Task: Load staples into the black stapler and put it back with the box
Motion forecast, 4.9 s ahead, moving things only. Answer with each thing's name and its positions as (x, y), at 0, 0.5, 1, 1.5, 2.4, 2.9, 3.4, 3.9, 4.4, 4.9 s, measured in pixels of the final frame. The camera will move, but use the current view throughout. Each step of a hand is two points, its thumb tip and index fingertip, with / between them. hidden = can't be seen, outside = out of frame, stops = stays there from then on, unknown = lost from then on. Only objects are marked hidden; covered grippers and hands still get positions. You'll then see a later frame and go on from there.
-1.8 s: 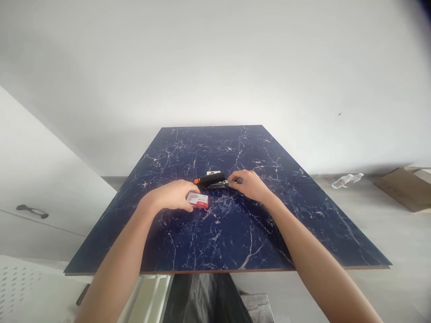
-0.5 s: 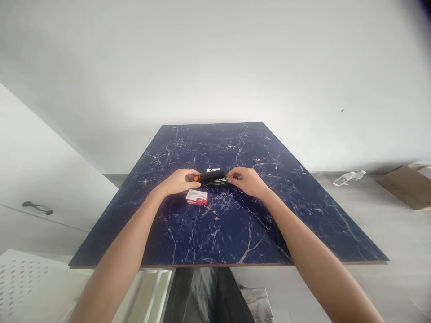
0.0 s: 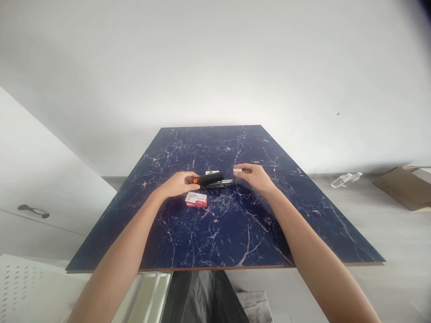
black stapler with orange button: (209, 179) (210, 180) (209, 180) (209, 181) (225, 178) (228, 182) (225, 183) stops
red and white staple box: (197, 197) (197, 197) (197, 197) (197, 197) (200, 201) (211, 186) (212, 187) stops
red and white staple box: (197, 205) (197, 205) (197, 205) (197, 205) (202, 208) (208, 203) (213, 198) stops
silver strip of staples: (238, 170) (227, 182) (226, 182) (226, 182) hidden hidden hidden hidden hidden hidden
left hand: (201, 186)/(201, 181) (201, 187)/(202, 181) (201, 187)/(202, 181) (199, 190)/(200, 181) (201, 211)/(209, 192) (217, 197)/(214, 178) (212, 206)/(215, 178) (214, 205)/(218, 181) (217, 201)/(218, 178) (216, 203)/(220, 179)
right hand: (235, 173)/(234, 168) (229, 181)/(227, 180) (228, 182)/(226, 182) (235, 186)/(233, 179) (223, 181)/(231, 177) (223, 182)/(229, 166) (221, 182)/(223, 165) (221, 183)/(223, 167) stops

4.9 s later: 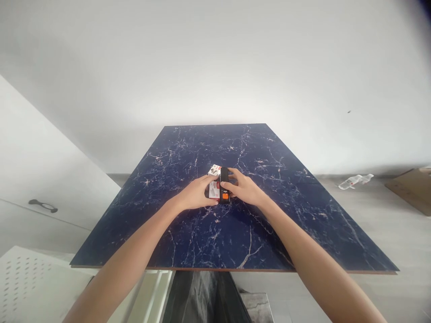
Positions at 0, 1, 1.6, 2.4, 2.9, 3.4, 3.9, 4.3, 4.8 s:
black stapler with orange button: (225, 184) (225, 184) (224, 185) (297, 159) (299, 168) stops
red and white staple box: (214, 189) (214, 192) (213, 190) (284, 169) (288, 173) stops
red and white staple box: (214, 198) (214, 201) (214, 200) (261, 187) (288, 180) stops
small white patterned box: (215, 170) (213, 175) (214, 176) (287, 160) (280, 163) stops
left hand: (218, 203)/(222, 178) (213, 186)/(218, 182) (216, 206)/(217, 171) (292, 182)/(287, 153) (233, 174)/(231, 163) (195, 166)/(213, 158) (217, 185)/(219, 179) (220, 200)/(221, 181) (220, 201)/(221, 182)
right hand: (223, 183)/(224, 170) (222, 182)/(224, 170) (223, 182)/(223, 170) (295, 163)/(302, 154) (241, 170)/(236, 163) (214, 200)/(206, 185) (221, 191)/(219, 181) (217, 206)/(216, 182) (217, 207)/(216, 181)

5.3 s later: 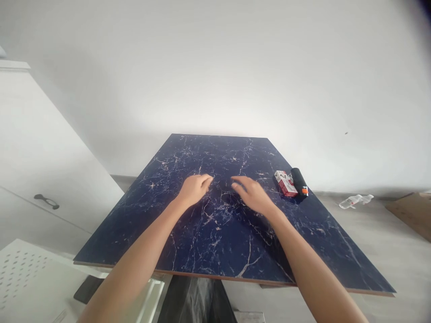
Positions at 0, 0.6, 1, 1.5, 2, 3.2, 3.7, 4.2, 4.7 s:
black stapler with orange button: (300, 183) (295, 175) (297, 177) (271, 173) (181, 170) (186, 171) (180, 165) (176, 163) (177, 169)
red and white staple box: (288, 187) (288, 187) (285, 186) (261, 182) (168, 181) hidden hidden hidden hidden
red and white staple box: (288, 194) (288, 194) (284, 193) (260, 188) hidden (155, 182) stops
small white patterned box: (281, 177) (281, 177) (280, 177) (256, 173) (171, 167) (164, 166) stops
left hand: (212, 182)/(214, 182) (215, 185)/(211, 194) (214, 185)/(211, 194) (214, 185)/(207, 196) (165, 160)/(169, 165) (179, 177)/(185, 168) (171, 169)/(181, 164) (176, 168)/(174, 159) (177, 172)/(176, 161)
right hand: (235, 185)/(231, 179) (300, 171)/(302, 169) (291, 181)/(302, 181) (267, 174)/(274, 176) (174, 173)/(184, 168) (194, 160)/(192, 156) (192, 156)/(189, 158) unknown

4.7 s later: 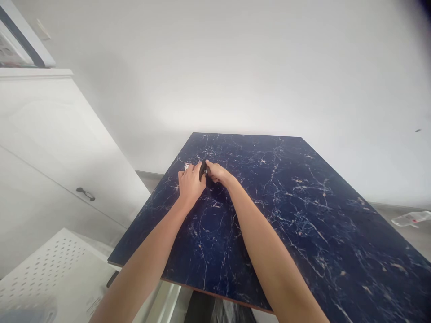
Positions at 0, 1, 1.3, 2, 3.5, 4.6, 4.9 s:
black stapler with orange button: (203, 170) (203, 167) (202, 168) (197, 174) (199, 174) (201, 171) (237, 192)
red and white staple box: hidden (208, 175) (206, 184) (208, 190) (208, 190) (208, 190) (238, 214)
small white patterned box: (187, 167) (187, 167) (187, 167) (187, 167) (187, 167) (227, 178) (241, 182)
silver strip of staples: hidden hidden hidden (212, 177) (212, 177) (212, 177) (251, 199)
left hand: (204, 174)/(202, 162) (210, 183)/(207, 176) (209, 186)/(207, 179) (185, 166)/(190, 167) (259, 205)/(259, 197) (202, 177)/(202, 172) (236, 200)/(240, 187)
right hand: (204, 158)/(203, 170) (209, 166)/(210, 171) (209, 166)/(210, 170) (213, 162)/(210, 161) (262, 203)/(255, 199) (261, 203)/(254, 198) (263, 201)/(256, 191)

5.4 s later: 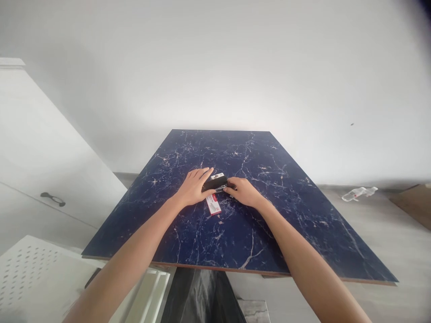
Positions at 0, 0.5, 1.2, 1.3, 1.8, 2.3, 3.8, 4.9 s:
silver strip of staples: (228, 190) (233, 194) (235, 191) (235, 191) (235, 189) (241, 175) (232, 191) (234, 191)
left hand: (215, 190)/(215, 170) (212, 186)/(211, 179) (217, 190)/(216, 183) (217, 190)/(216, 183) (217, 190)/(216, 184) (217, 190)/(216, 183) (217, 190)/(216, 184) (210, 192)/(212, 182)
right hand: (226, 188)/(227, 189) (237, 194)/(233, 193) (240, 192)/(239, 192) (239, 191)/(238, 192) (238, 188)/(237, 188) (243, 175)/(240, 176) (235, 192)/(232, 190) (244, 194)/(243, 191)

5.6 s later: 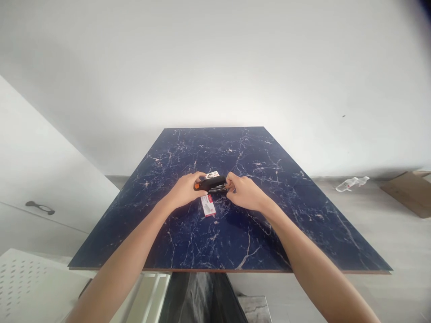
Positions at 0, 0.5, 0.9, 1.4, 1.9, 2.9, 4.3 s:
black stapler with orange button: (211, 184) (223, 183) (222, 184) stops
red and white staple box: (208, 205) (208, 205) (206, 208) (210, 195) (210, 197) (213, 204) (214, 205)
red and white staple box: hidden (191, 181) (191, 181) (191, 181) (198, 191) (212, 194) (212, 195)
left hand: (206, 192)/(208, 177) (225, 198)/(223, 177) (207, 221)/(218, 183) (216, 205)/(218, 187) (192, 195)/(194, 187) (215, 207)/(217, 184) (213, 206)/(214, 173)
right hand: (233, 193)/(230, 187) (228, 174)/(231, 180) (221, 180)/(228, 175) (222, 181)/(226, 171) (222, 183)/(224, 172) (222, 188)/(222, 168) (219, 187)/(223, 171)

